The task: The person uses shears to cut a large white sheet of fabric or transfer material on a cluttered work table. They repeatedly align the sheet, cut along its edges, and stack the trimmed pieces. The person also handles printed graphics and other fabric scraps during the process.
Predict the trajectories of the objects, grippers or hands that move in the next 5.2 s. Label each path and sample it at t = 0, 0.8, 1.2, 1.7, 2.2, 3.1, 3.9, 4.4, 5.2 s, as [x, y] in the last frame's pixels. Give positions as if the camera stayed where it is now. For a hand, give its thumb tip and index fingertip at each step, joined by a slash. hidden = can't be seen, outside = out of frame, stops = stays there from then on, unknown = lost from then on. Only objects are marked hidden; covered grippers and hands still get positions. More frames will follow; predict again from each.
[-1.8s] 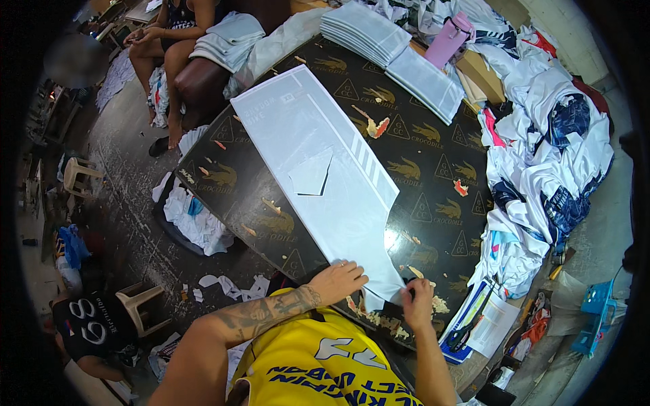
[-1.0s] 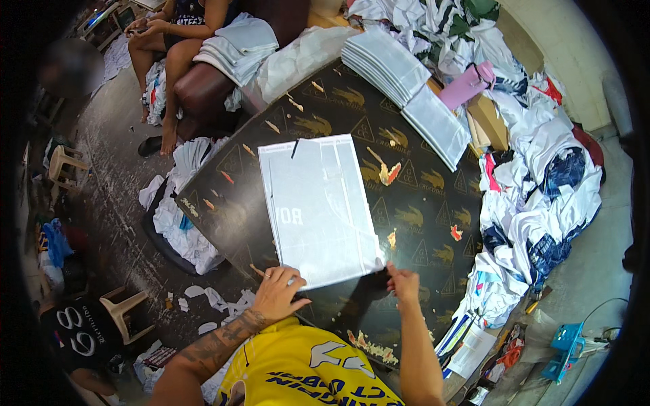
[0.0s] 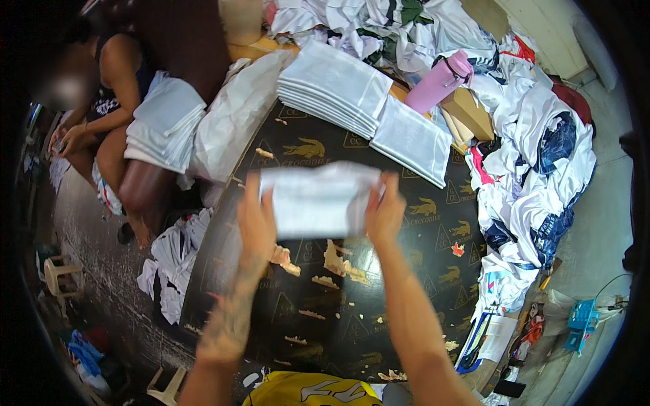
white trimmed jersey panel: [318, 201] [341, 78] stops
navy PHANTOM print fabric sheet: hidden [517, 208] [529, 234] [441, 360] [356, 354] [342, 290] [399, 275] [414, 308] [399, 278]
navy TUPAC 36 print fabric panel: hidden hidden hidden hidden hidden hidden [244, 326] [288, 357] [263, 319]
large black shears: [473, 350] [473, 350] [473, 350] [473, 350] hidden hidden [476, 333] [380, 386] [365, 364]
left hand: [267, 191]/[255, 175] [356, 221]/[352, 202] [362, 263]/[361, 232] [382, 313]/[384, 294] [154, 338]/[129, 309] [287, 182]/[273, 162] [365, 375]/[371, 366] [364, 380]/[362, 376] [363, 388]/[366, 381]
right hand: [375, 189]/[381, 180] [462, 180]/[469, 182] [537, 238]/[538, 237] [442, 357]/[461, 333] [484, 313]/[488, 293] [396, 311]/[416, 285] [468, 342]/[473, 342] outside/[383, 391] [367, 389]/[372, 384]

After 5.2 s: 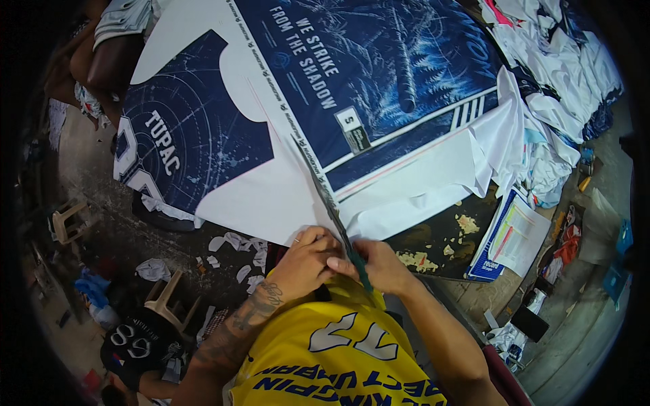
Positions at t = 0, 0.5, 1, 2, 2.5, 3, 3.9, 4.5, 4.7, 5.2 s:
navy PHANTOM print fabric sheet: [376, 71] [359, 61] [363, 58] [369, 28] [440, 121] [472, 95] [515, 16] stops
navy TUPAC 36 print fabric panel: [183, 137] [182, 140] [185, 155] [187, 147] [209, 154] [191, 193] [328, 149] [305, 128] [323, 106] [324, 112]
large black shears: [340, 231] [302, 154] [261, 75] [272, 29] [503, 239] [510, 237] stops
left hand: [334, 271]/[338, 258] [335, 276]/[341, 261] [341, 264]/[346, 266] [259, 210]/[260, 190] [338, 225]/[344, 216] [231, 220]/[214, 218] [187, 137]/[169, 115] [213, 31]/[202, 7] outside [149, 195]/[173, 182]
right hand: [331, 268]/[348, 266] [295, 208]/[328, 213] [248, 124]/[287, 143] [276, 90]/[313, 105] [479, 251]/[492, 250] [530, 114]/[560, 87] [445, 246]/[469, 240] [431, 125]/[456, 112] [459, 66]/[481, 54] [379, 270]/[383, 266]

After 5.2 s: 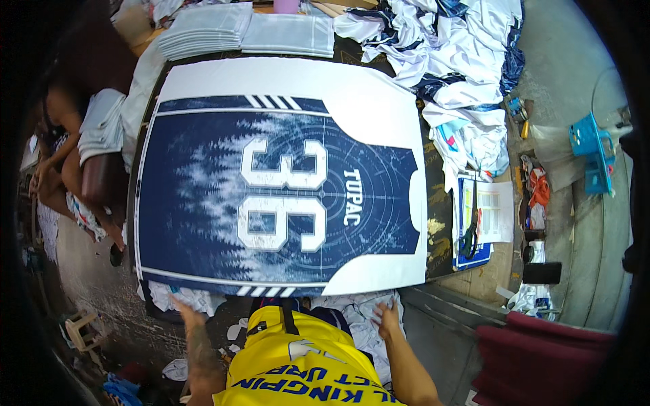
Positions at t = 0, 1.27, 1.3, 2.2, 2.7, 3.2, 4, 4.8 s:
left hand: [162, 291]/[179, 278] [166, 125]/[161, 128] [167, 123]/[162, 125] [246, 151]/[236, 131] [259, 226]/[235, 197] [181, 183]/[175, 168] [140, 166]/[136, 162] unknown
right hand: [381, 299]/[384, 295] [435, 154]/[434, 164] [432, 152]/[430, 162] [420, 186]/[424, 188] [417, 251]/[421, 257] [395, 190]/[390, 171] [408, 37]/[412, 39] unknown

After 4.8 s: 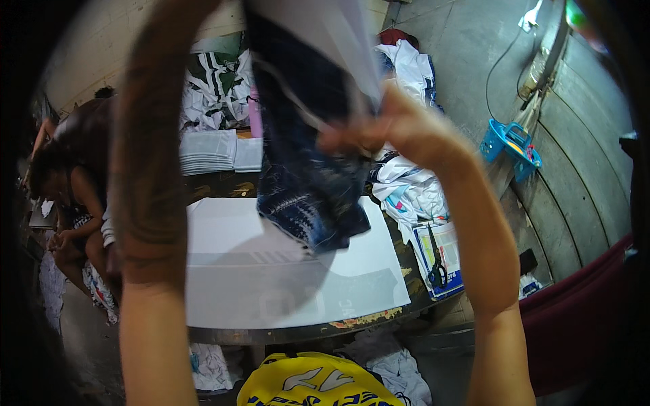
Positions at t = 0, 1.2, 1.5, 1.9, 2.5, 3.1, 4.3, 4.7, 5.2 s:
navy PHANTOM print fabric sheet: [310, 132] [284, 256] [275, 274] [267, 282] [276, 308] [290, 297] [285, 268] [284, 279] [282, 273]
left hand: outside [145, 205]/[135, 204] [176, 207]/[170, 206] [182, 249]/[177, 244] [238, 351]/[248, 345] [150, 320]/[147, 316] [203, 220]/[193, 209] [319, 323]/[322, 311] [192, 304]/[184, 301]
right hand: [337, 104]/[340, 86] [426, 170]/[429, 173] [390, 190]/[396, 193] [376, 249]/[375, 240] [374, 332]/[378, 332] [423, 316]/[427, 302] [388, 225]/[394, 225] [407, 307]/[413, 306] [403, 295]/[411, 296]

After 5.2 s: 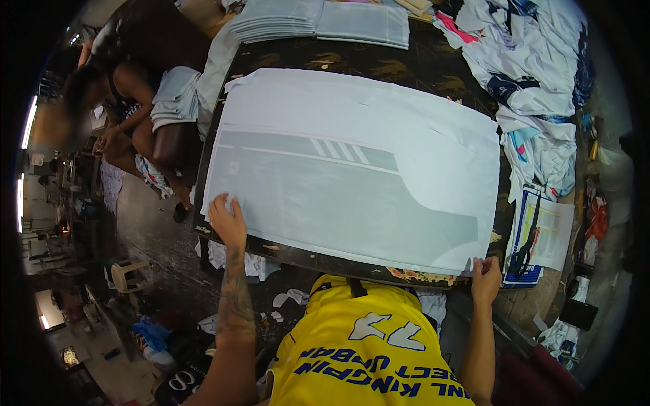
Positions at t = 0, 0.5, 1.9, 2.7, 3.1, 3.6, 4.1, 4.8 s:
navy PHANTOM print fabric sheet: [353, 178] [348, 164] [337, 178] [325, 261] [319, 265] [315, 272] [343, 248] [362, 175]
left hand: [235, 198]/[227, 194] [257, 94]/[249, 81] [198, 192]/[199, 188] [190, 312]/[191, 310] [193, 323]/[195, 321] [190, 337]/[190, 336] [145, 200]/[147, 195] [245, 93]/[240, 94]
right hand: [477, 259]/[483, 265] [437, 132]/[442, 122] [458, 152]/[458, 143] [433, 368]/[437, 363] [432, 377]/[434, 372] [434, 378]/[434, 372] [525, 311]/[528, 299] [498, 154]/[500, 164]

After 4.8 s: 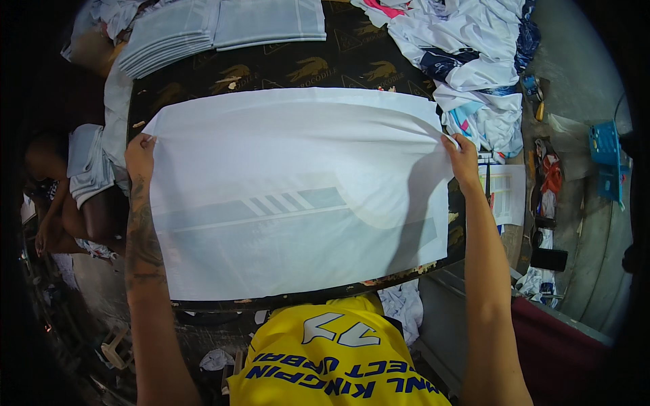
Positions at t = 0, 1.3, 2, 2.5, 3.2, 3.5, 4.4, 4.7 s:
navy PHANTOM print fabric sheet: [303, 195] [309, 197] [269, 205] [282, 206] [356, 197] [368, 189] [365, 197] [365, 197]
large black shears: [487, 188] [487, 188] [487, 188] [487, 188] [487, 188] [487, 188] [488, 226] [439, 316]
left hand: [152, 137]/[148, 139] [334, 249]/[315, 220] [163, 279]/[160, 283] [167, 283]/[159, 277] [415, 184]/[430, 170] [419, 153]/[423, 148] [399, 268]/[400, 261] [400, 263]/[400, 260]
right hand: [443, 137]/[445, 147] [431, 247]/[438, 246] [458, 233]/[462, 238] [456, 243]/[459, 246] [420, 270]/[422, 265] [432, 259]/[436, 263] [469, 241]/[472, 240] [411, 338]/[417, 331]

